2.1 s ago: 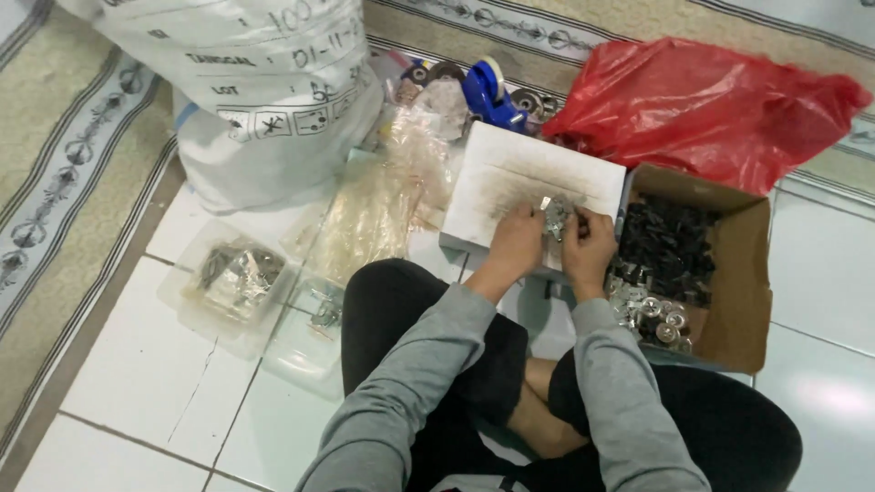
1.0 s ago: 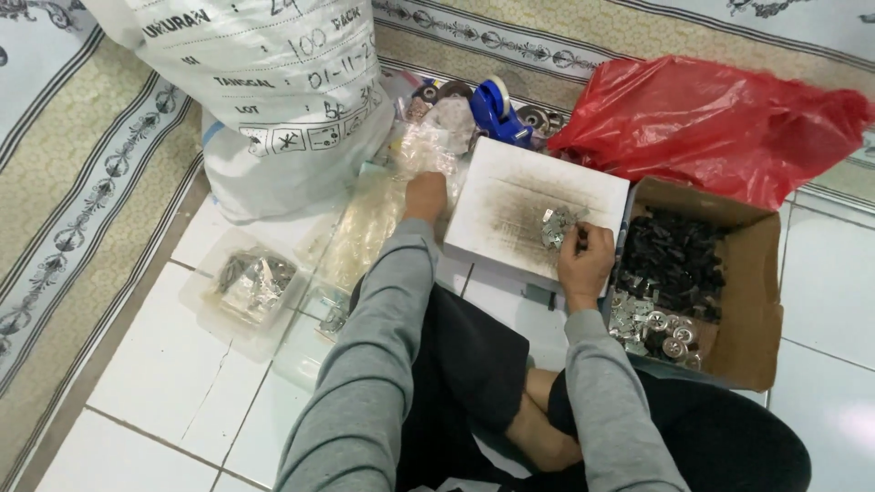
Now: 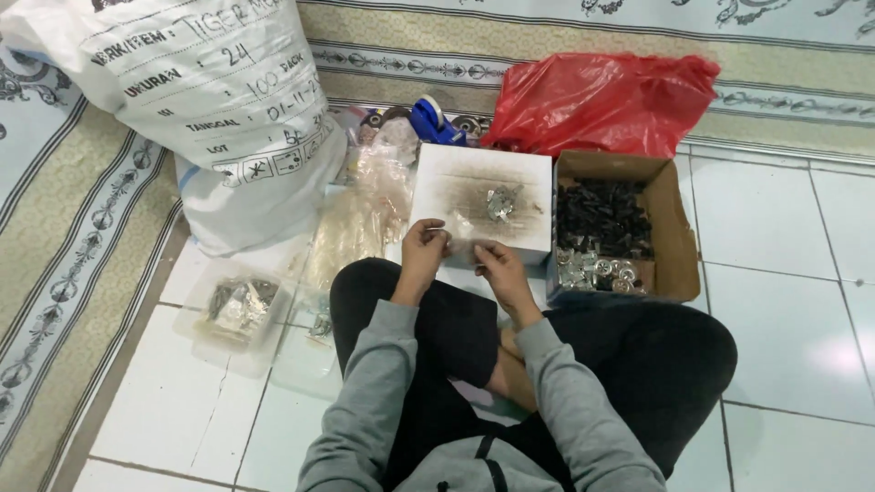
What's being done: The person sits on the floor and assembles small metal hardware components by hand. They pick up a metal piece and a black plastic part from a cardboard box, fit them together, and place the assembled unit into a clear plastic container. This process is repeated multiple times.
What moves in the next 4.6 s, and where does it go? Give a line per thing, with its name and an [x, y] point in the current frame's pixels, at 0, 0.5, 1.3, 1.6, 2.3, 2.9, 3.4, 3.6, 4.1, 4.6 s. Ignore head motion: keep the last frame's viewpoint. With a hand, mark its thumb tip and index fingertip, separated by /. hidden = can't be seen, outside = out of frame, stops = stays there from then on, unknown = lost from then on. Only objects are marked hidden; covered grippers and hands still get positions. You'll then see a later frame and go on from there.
small clear plastic bag: [459, 238] [487, 262] [483, 273] [495, 271] [512, 252] [507, 211] [492, 203] [489, 202] [484, 193] [481, 194]
left hand: [444, 235]/[443, 224] [490, 262]/[487, 254] [480, 270]/[481, 266] [488, 281]/[482, 279] [517, 278]/[521, 233] [521, 220]/[516, 190] [504, 205]/[502, 187] [500, 203]/[499, 184] [483, 194]/[476, 172] [482, 196]/[476, 178]
right hand: [476, 246]/[471, 242] [486, 263]/[485, 257] [485, 279]/[482, 264] [505, 272]/[502, 259] [526, 246]/[525, 236] [521, 201]/[525, 195] [497, 201]/[498, 191] [495, 199]/[495, 191] [483, 210]/[507, 204] [495, 204]/[506, 197]

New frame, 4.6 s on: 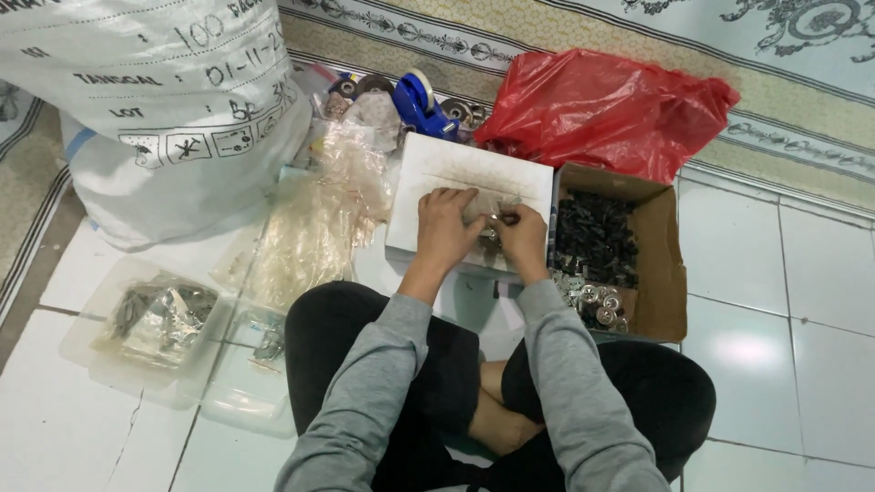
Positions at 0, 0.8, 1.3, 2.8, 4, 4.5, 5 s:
bunch of small silver metal pieces: [498, 223] [518, 194] [506, 195] [485, 203] hidden hidden hidden
left hand: [483, 216]/[477, 193] [490, 223]/[483, 200] [492, 220]/[483, 196] [467, 215]/[472, 181] [479, 241]/[461, 195] stops
right hand: [491, 220]/[502, 212] [516, 190]/[523, 185] [501, 194]/[508, 190] [492, 205]/[497, 204] [484, 225]/[487, 219] [488, 225]/[488, 219] [478, 220]/[478, 210]

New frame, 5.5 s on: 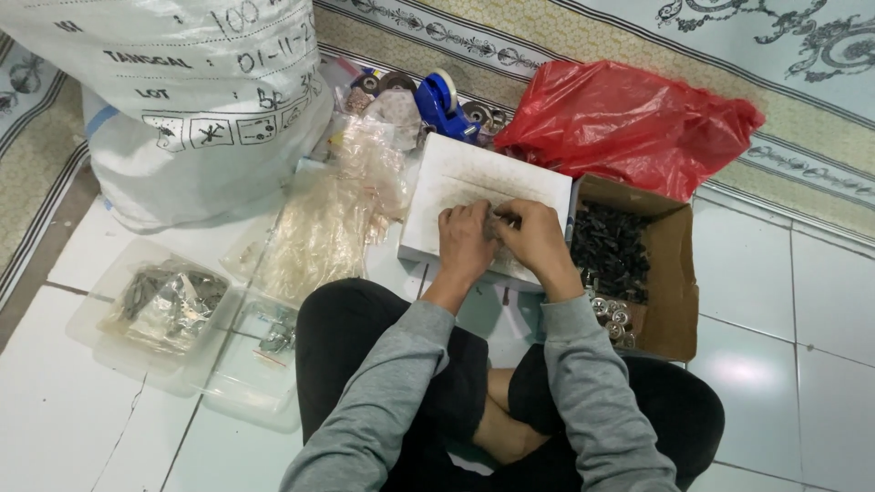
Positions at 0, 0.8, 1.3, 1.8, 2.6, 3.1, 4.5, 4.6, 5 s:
left hand: [492, 240]/[489, 209] [506, 234]/[497, 201] [499, 222]/[486, 196] stops
right hand: [498, 223]/[496, 211] [510, 211]/[512, 205] [503, 248]/[533, 215] [494, 229]/[509, 201] [526, 211]/[526, 195] [511, 206]/[506, 188] [502, 230]/[509, 224] [499, 232]/[507, 224] [517, 207]/[530, 194]

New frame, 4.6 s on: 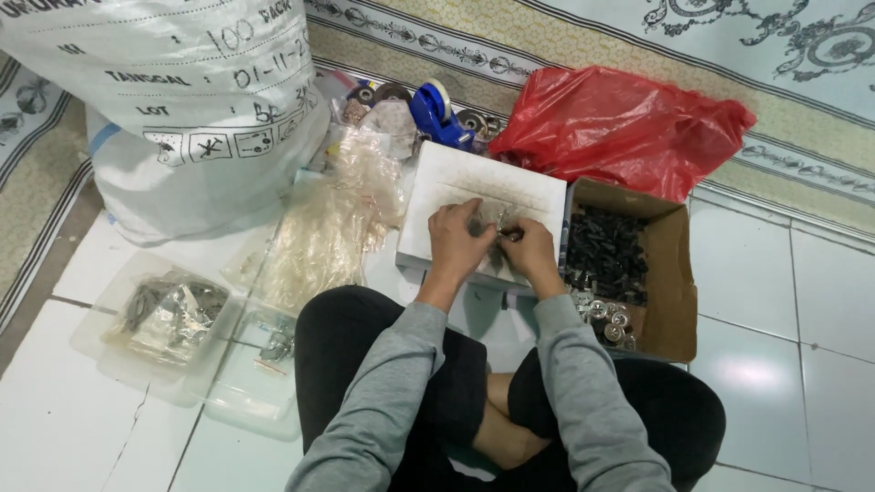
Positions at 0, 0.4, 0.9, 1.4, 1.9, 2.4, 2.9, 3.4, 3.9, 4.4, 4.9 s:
right hand: [496, 239]/[503, 231] [511, 214]/[524, 201] [517, 230]/[523, 217] [495, 229]/[496, 217] [510, 212]/[518, 204] [492, 209]/[492, 191] [489, 229]/[502, 200] [490, 222]/[492, 212] [505, 198]/[508, 192] [502, 209]/[504, 201] [500, 249]/[505, 235]

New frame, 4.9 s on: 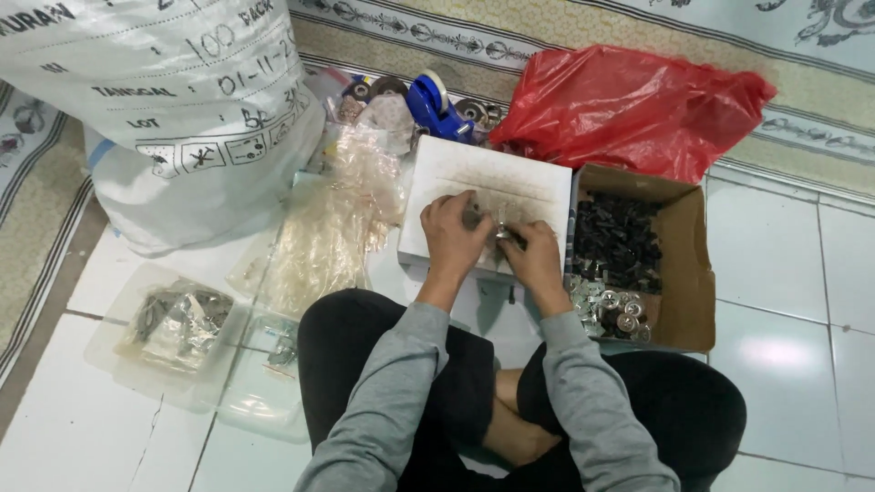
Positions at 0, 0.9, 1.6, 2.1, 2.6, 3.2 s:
right hand: [503, 242]/[507, 227] [498, 199]/[495, 189] [509, 235]/[510, 226] [509, 216]/[509, 208] [500, 197]/[502, 186] [503, 221]/[504, 212]

